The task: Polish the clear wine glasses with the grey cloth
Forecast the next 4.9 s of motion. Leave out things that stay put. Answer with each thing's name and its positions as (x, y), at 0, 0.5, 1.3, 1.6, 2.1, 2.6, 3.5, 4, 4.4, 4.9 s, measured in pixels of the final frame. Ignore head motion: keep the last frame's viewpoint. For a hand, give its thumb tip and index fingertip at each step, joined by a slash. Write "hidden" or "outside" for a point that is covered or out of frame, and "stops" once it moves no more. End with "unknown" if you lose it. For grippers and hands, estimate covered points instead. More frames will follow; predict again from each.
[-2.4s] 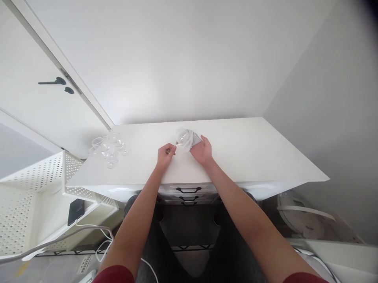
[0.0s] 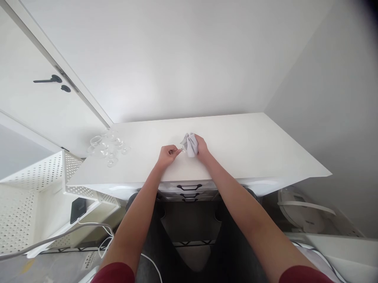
grey cloth: (191, 145) (185, 141) (179, 151) (179, 150) (180, 151) (181, 150) (184, 139) (183, 140) (190, 139) (190, 138)
clear wine glass: (183, 146) (179, 141) (175, 141) (173, 144) (172, 143) (171, 143) (171, 140) stops
left hand: (181, 150)/(176, 155) (176, 143)/(175, 151) (177, 144)/(177, 137) (173, 143)/(175, 137) (170, 143)/(173, 136) (170, 143)/(172, 135) (173, 145)/(165, 135) (175, 145)/(165, 134) (179, 147)/(169, 137) (178, 147)/(169, 137)
right hand: (191, 135)/(193, 141) (185, 136)/(181, 136) (179, 150)/(178, 144) (176, 145)/(175, 150) (177, 145)/(176, 153) (179, 146)/(177, 150) (184, 139)/(185, 137) (183, 140)/(184, 137) (185, 140)/(188, 137) (185, 139)/(187, 138)

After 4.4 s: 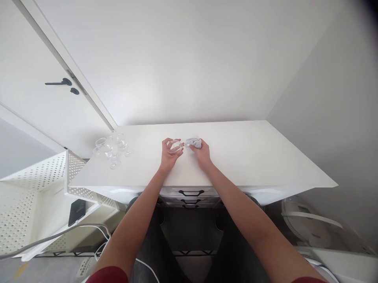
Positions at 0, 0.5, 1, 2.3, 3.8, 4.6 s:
grey cloth: (194, 144) (194, 143) (189, 143) (184, 146) stops
left hand: (183, 152)/(173, 142) (183, 152)/(173, 141) (180, 150)/(171, 139) (170, 145)/(166, 136) (173, 148)/(170, 137) (176, 147)/(176, 140)
right hand: (189, 145)/(192, 143) (189, 144)/(191, 143) (188, 144)/(187, 139) (180, 153)/(179, 150) (180, 151)/(181, 148) (180, 151)/(177, 145)

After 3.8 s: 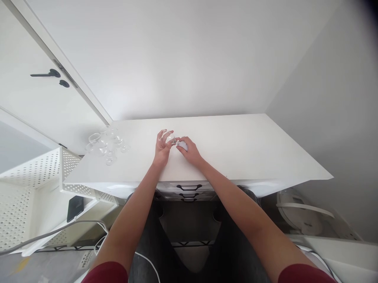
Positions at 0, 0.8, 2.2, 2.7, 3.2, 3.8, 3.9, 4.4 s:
clear wine glass: (169, 139) (173, 139) (179, 137) (222, 120) stops
left hand: (170, 143)/(166, 131) (173, 142)/(173, 134) (176, 143)/(168, 133) (164, 138)/(167, 140) (148, 142)/(149, 144) (141, 143)/(144, 144) (133, 145)/(137, 143) (119, 148)/(120, 140)
right hand: (177, 146)/(178, 143) (176, 146)/(174, 140) (180, 153)/(178, 148) (217, 138)/(216, 134) (221, 136)/(219, 133) (221, 135)/(222, 126) stops

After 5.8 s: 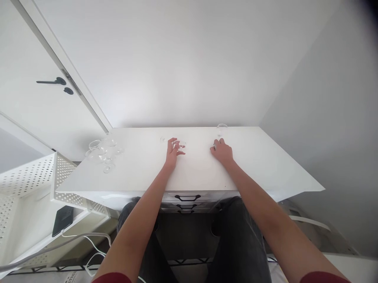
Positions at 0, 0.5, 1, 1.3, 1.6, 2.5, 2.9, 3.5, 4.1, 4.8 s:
grey cloth: (213, 147) (215, 146) (218, 145) (217, 144) (217, 143) (192, 141) (189, 139) (196, 135) (190, 135) (189, 137)
clear wine glass: (175, 144) (176, 144) (177, 143) (177, 143) (176, 143) (175, 133) (178, 132) stops
left hand: (178, 142)/(177, 140) (177, 143)/(177, 140) (178, 143)/(178, 140) (178, 143)/(178, 140) (177, 142)/(177, 140) (174, 129)/(174, 129) (177, 128)/(177, 127) (180, 128)/(178, 127) (183, 130)/(183, 127) (185, 131)/(183, 127)
right hand: (215, 147)/(215, 145) (221, 146)/(221, 144) (220, 146)/(219, 141) (220, 146)/(220, 140) (217, 145)/(216, 140) (196, 133)/(202, 136) (195, 134)/(198, 130) (203, 126)/(202, 132) (186, 138)/(189, 125) (190, 133)/(191, 126)

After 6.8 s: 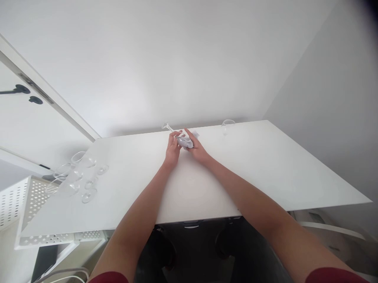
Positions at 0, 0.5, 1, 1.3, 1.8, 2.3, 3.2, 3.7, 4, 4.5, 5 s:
grey cloth: (186, 142) (187, 142) (185, 144) (188, 141) (202, 141) (197, 136) (190, 139) (191, 137) (193, 144) stops
clear wine glass: (178, 136) (179, 136) (178, 138) (177, 137) (188, 141) (188, 141) (189, 143) (188, 142) (190, 146) stops
left hand: (176, 137)/(180, 134) (177, 138)/(182, 138) (180, 139)/(181, 135) (181, 140)/(180, 135) (184, 145)/(183, 147) (187, 144)/(190, 140) (191, 146)/(192, 148) (187, 143)/(190, 146) (193, 149)/(193, 153) (188, 154)/(192, 152) (187, 153)/(191, 150)
right hand: (184, 148)/(185, 128) (186, 148)/(186, 129) (186, 150)/(184, 131) (186, 147)/(188, 129) (202, 131)/(204, 127) (203, 130)/(202, 129) (195, 135)/(190, 134) (197, 136)/(193, 136) (194, 139)/(192, 136) (193, 141)/(193, 140) (191, 142)/(189, 142)

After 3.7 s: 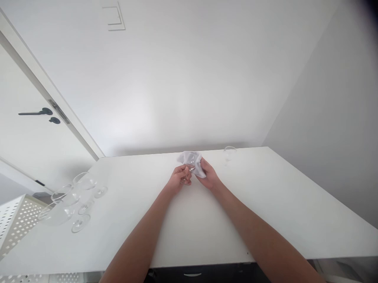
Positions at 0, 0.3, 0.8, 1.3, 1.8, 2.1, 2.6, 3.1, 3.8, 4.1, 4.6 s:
grey cloth: (194, 162) (196, 169) (199, 167) (198, 166) (198, 167) (199, 166) (203, 166) (199, 166) (192, 175) (186, 182) (185, 176)
clear wine glass: (191, 167) (193, 171) (195, 170) (195, 169) (193, 169) (195, 169) (198, 170) (194, 170) (191, 163) (183, 165) (179, 165)
left hand: (190, 167)/(193, 171) (196, 174)/(196, 178) (191, 179)/(195, 177) (190, 178)/(194, 175) (195, 173)/(193, 174) (191, 177)/(192, 175) (193, 176)/(193, 176) (198, 176)/(196, 179) (180, 161)/(184, 159) stops
right hand: (201, 161)/(196, 161) (198, 164)/(196, 161) (196, 165)/(196, 164) (194, 166)/(192, 167) (202, 160)/(197, 159) (193, 165)/(200, 157) (199, 162)/(200, 160) (199, 162)/(196, 156) (191, 164)/(191, 170) (182, 172)/(184, 174) (180, 172)/(183, 172)

